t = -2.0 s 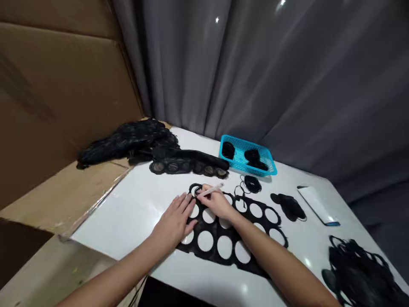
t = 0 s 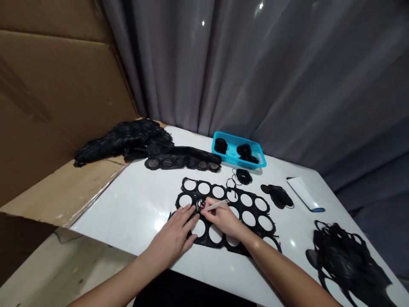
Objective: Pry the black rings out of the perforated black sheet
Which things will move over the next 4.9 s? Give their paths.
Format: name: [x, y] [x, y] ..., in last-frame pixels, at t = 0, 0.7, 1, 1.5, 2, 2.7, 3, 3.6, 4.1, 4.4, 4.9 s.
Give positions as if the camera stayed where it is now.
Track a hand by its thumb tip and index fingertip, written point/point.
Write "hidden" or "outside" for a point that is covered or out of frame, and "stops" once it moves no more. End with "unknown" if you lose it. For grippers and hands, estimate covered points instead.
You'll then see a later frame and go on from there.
white pen-shaped pick tool: [215, 206] [230, 176] [208, 190] [200, 202] [203, 192] [199, 217] [195, 226] [201, 211] [219, 229] [218, 232] [215, 237]
bunch of thin black rings: [201, 206] [223, 177] [197, 200] [184, 203] [193, 185] [180, 225] [178, 227] [188, 202] [197, 230] [196, 231] [202, 215]
left hand: [194, 233]/[200, 214] [193, 233]/[200, 216] [186, 233]/[185, 216] [183, 236]/[185, 219] [182, 236]/[184, 218] [173, 255]/[179, 239] [173, 256]/[178, 240] [172, 257]/[178, 241] [187, 261]/[195, 244] stops
right hand: [203, 209]/[209, 215] [227, 174]/[224, 179] [194, 198]/[200, 201] [187, 208]/[191, 213] [200, 186]/[198, 191] [183, 226]/[191, 230] [182, 232]/[188, 238] [198, 202]/[196, 206] [202, 234]/[209, 240] [201, 237]/[207, 243] [211, 220]/[206, 220]

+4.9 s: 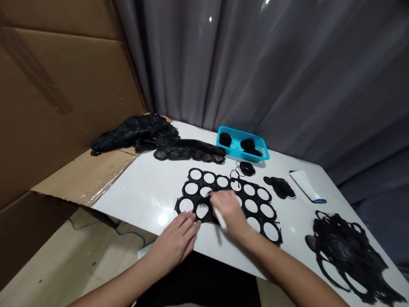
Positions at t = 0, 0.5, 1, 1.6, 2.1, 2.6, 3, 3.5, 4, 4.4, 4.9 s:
white pen-shaped pick tool: [219, 217] [242, 185] [272, 183] [281, 187] [282, 187] [278, 189] [283, 194] [279, 194] [265, 135] [227, 123] [233, 120]
bunch of thin black rings: [207, 199] [221, 194] [239, 185] [245, 180] [245, 184] [243, 187] [243, 188] [240, 190] [244, 145] [223, 136] [226, 134]
left hand: [194, 235]/[201, 224] [222, 209]/[220, 179] [239, 178]/[239, 164] [243, 169]/[240, 162] [248, 173]/[245, 164] [245, 173]/[241, 165] [236, 167]/[245, 170] [233, 167]/[245, 171] [207, 175]/[210, 171] [202, 179]/[208, 170] [205, 180]/[208, 167]
right hand: [216, 203]/[211, 203] [223, 194]/[235, 196] [255, 187]/[260, 190] [270, 189]/[270, 193] [268, 186]/[268, 191] [267, 191]/[268, 194] [276, 198]/[272, 201] [269, 200]/[264, 204] [244, 137]/[250, 142] [221, 126]/[225, 127] [225, 128]/[227, 127]

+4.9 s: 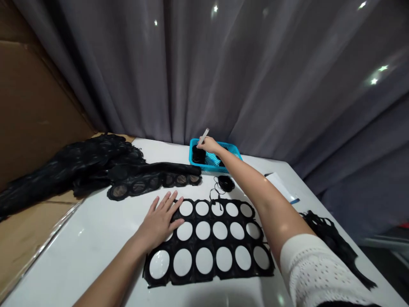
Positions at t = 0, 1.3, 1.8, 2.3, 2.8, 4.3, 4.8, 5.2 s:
white pen-shaped pick tool: [203, 137] [267, 204] [260, 215] [284, 218] [279, 232] [296, 264] [299, 254] [286, 237]
bunch of thin black rings: hidden [253, 207] [249, 201] [266, 214] [259, 226] [270, 253] [277, 237] [261, 239]
left hand: [183, 218]/[184, 198] [250, 242]/[252, 219] [248, 242]/[252, 221] [247, 251]/[253, 231] [250, 256]/[261, 237] [252, 286]/[269, 269] [252, 286]/[268, 269] [242, 295]/[251, 269]
right hand: [197, 146]/[198, 146] [253, 207]/[254, 209] [256, 206]/[251, 205] [271, 216]/[270, 220] [262, 231]/[265, 237] [274, 261]/[278, 269] [292, 243]/[280, 239] [266, 236]/[268, 242]

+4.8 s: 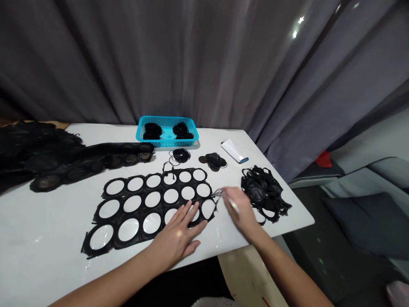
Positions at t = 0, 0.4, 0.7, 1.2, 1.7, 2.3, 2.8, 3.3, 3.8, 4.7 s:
white pen-shaped pick tool: [232, 204] [218, 192] [209, 210] [218, 204] [208, 215] [204, 226] [221, 180] [201, 190] [201, 194] [244, 159]
bunch of thin black rings: [217, 195] [199, 199] [190, 214] [194, 202] [188, 216] [190, 216] [204, 187] [185, 195] [185, 195] [221, 167]
left hand: [195, 239]/[207, 222] [185, 248]/[191, 226] [181, 250]/[189, 230] [181, 251]/[189, 231] [180, 250]/[190, 230] [177, 248]/[190, 228] [182, 252]/[189, 225] [182, 228]/[184, 205] [183, 228]/[185, 205] [180, 228]/[186, 207]
right hand: [227, 197]/[220, 197] [201, 196]/[206, 201] [192, 219]/[197, 224] [201, 201]/[203, 209] [192, 222]/[194, 226] [191, 227]/[189, 233] [205, 179]/[209, 186] [187, 197]/[191, 201] [188, 198]/[191, 204] [225, 159]/[235, 165]

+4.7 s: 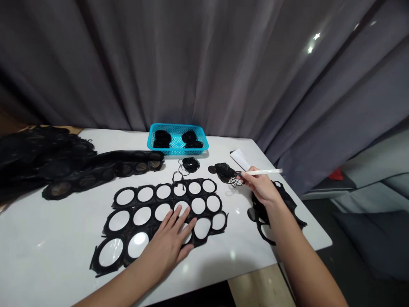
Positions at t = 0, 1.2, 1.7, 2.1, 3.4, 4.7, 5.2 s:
white pen-shaped pick tool: [262, 172] [208, 176] [208, 183] [208, 187] [193, 188] [216, 170] [213, 175]
bunch of thin black rings: [236, 179] [193, 187] [194, 188] [194, 188] [179, 193] [197, 174] [196, 186]
left hand: [192, 243]/[198, 220] [184, 240]/[191, 217] [191, 226]/[194, 203] [191, 226]/[194, 203] [175, 223]/[179, 202] [174, 222]/[178, 203] [175, 225]/[175, 206]
right hand: [242, 171]/[250, 178] [192, 180]/[196, 184] [195, 189]/[199, 192] [195, 192]/[196, 197] [180, 195]/[181, 199] [205, 167]/[207, 174] [195, 176]/[204, 182]

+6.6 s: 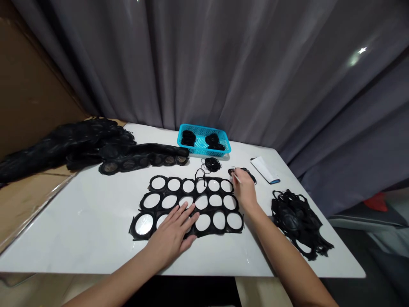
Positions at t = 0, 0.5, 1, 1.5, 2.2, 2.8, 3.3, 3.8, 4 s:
white pen-shaped pick tool: [237, 177] [222, 217] [221, 222] [219, 238] [204, 221] [197, 244] [216, 187] [202, 202] [201, 203]
bunch of thin black rings: [231, 172] [205, 219] [204, 222] [202, 220] [187, 222] [184, 226] [199, 197] [186, 203] [186, 203]
left hand: [194, 234]/[200, 213] [193, 257]/[201, 234] [191, 257]/[201, 236] [191, 258]/[201, 237] [175, 262]/[182, 240] [173, 263]/[183, 241] [176, 253]/[182, 234] [178, 234]/[184, 215] [178, 234]/[184, 216]
right hand: [233, 174]/[229, 179] [204, 223]/[211, 228] [205, 228]/[211, 235] [212, 223]/[206, 222] [186, 229]/[193, 234] [183, 245]/[182, 248] [200, 189]/[204, 194] [188, 209]/[191, 214] [188, 208]/[192, 215]

